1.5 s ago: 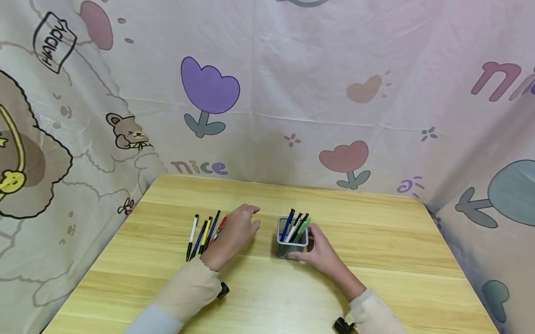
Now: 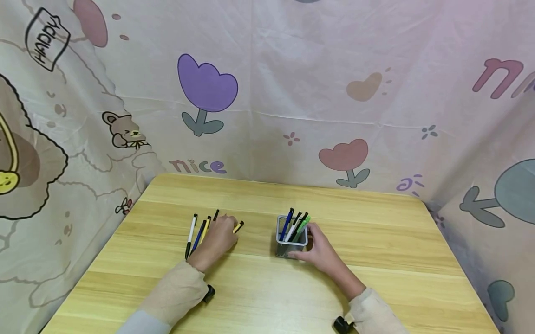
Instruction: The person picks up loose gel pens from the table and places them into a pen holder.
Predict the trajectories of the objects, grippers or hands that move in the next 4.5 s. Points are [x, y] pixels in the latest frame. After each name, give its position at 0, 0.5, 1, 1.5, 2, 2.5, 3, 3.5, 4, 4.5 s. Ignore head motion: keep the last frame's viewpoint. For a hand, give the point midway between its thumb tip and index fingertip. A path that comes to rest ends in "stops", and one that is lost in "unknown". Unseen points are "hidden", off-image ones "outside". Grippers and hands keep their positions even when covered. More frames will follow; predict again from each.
yellow gel pen: [237, 229] [237, 228] [244, 224] [262, 216] [278, 212] [296, 210] [300, 221] [298, 233] stops
left hand: [227, 232] [230, 234] [241, 226] [259, 218] [280, 213] [299, 212] [303, 216] [301, 224] [301, 230] [299, 231]

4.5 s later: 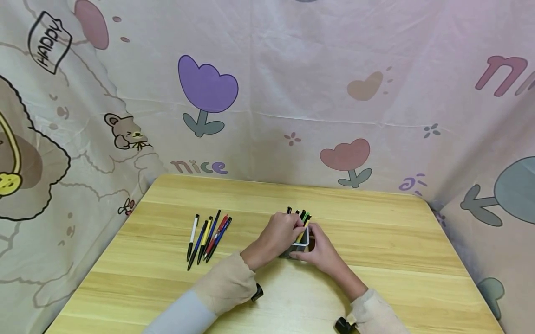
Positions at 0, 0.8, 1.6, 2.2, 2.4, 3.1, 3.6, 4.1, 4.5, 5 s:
white gel pen: [192, 237] [192, 237] [192, 237] [193, 234] [193, 233] [194, 231] [190, 235] [190, 234] [191, 233] [207, 222]
left hand: [300, 231] [286, 218] [244, 209] [211, 211] [199, 212] [188, 223] [188, 225] [186, 232] [189, 223] [205, 215]

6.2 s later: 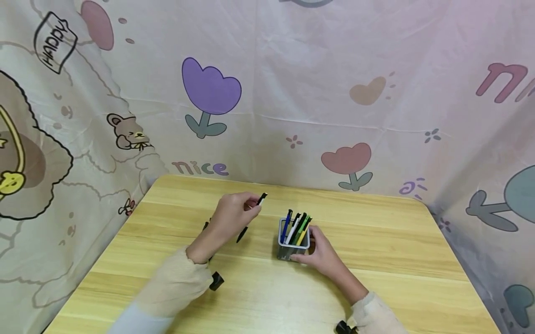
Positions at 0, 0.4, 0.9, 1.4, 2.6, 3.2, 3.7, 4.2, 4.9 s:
white gel pen: [252, 216] [278, 213] [296, 220] [301, 227] [302, 236] stops
left hand: [256, 205] [281, 205] [299, 211] [304, 218] [303, 233] [302, 231] [302, 231] [290, 221] [248, 213]

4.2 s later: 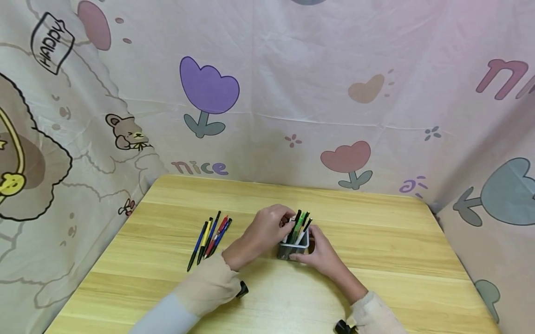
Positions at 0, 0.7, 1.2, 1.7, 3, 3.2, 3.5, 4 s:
blue gel pen: [197, 246] [197, 246] [197, 246] [197, 246] [193, 244] [193, 243] [194, 239] [198, 233]
left hand: [289, 221] [247, 213] [224, 217] [201, 224] [193, 237] [193, 236] [194, 232] [198, 222]

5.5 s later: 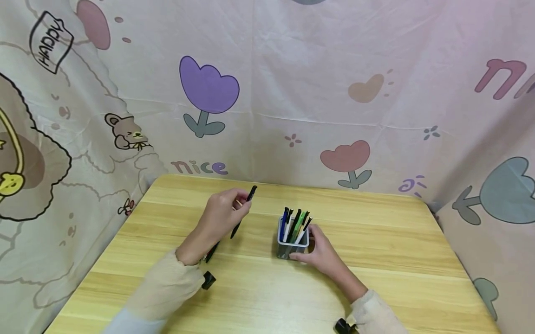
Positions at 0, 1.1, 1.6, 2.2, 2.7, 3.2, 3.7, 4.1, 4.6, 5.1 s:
blue gel pen: [243, 212] [291, 214] [303, 225] [305, 234] [305, 233] [305, 232] [304, 231] [303, 232] stops
left hand: [243, 202] [293, 208] [302, 222] [305, 233] [303, 235] [302, 234] [301, 234] [299, 232] [289, 220] [266, 210]

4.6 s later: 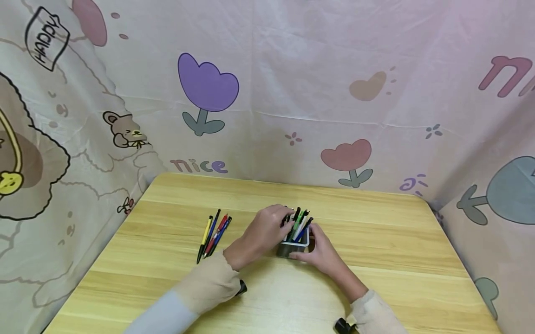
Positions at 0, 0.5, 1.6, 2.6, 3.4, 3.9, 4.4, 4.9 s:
yellow gel pen: [205, 238] [205, 238] hidden [203, 239] [200, 236] [206, 229] [225, 213] [244, 214]
left hand: [289, 219] [266, 210] [211, 217] [202, 226] [198, 224] [207, 216] [224, 209] [247, 203]

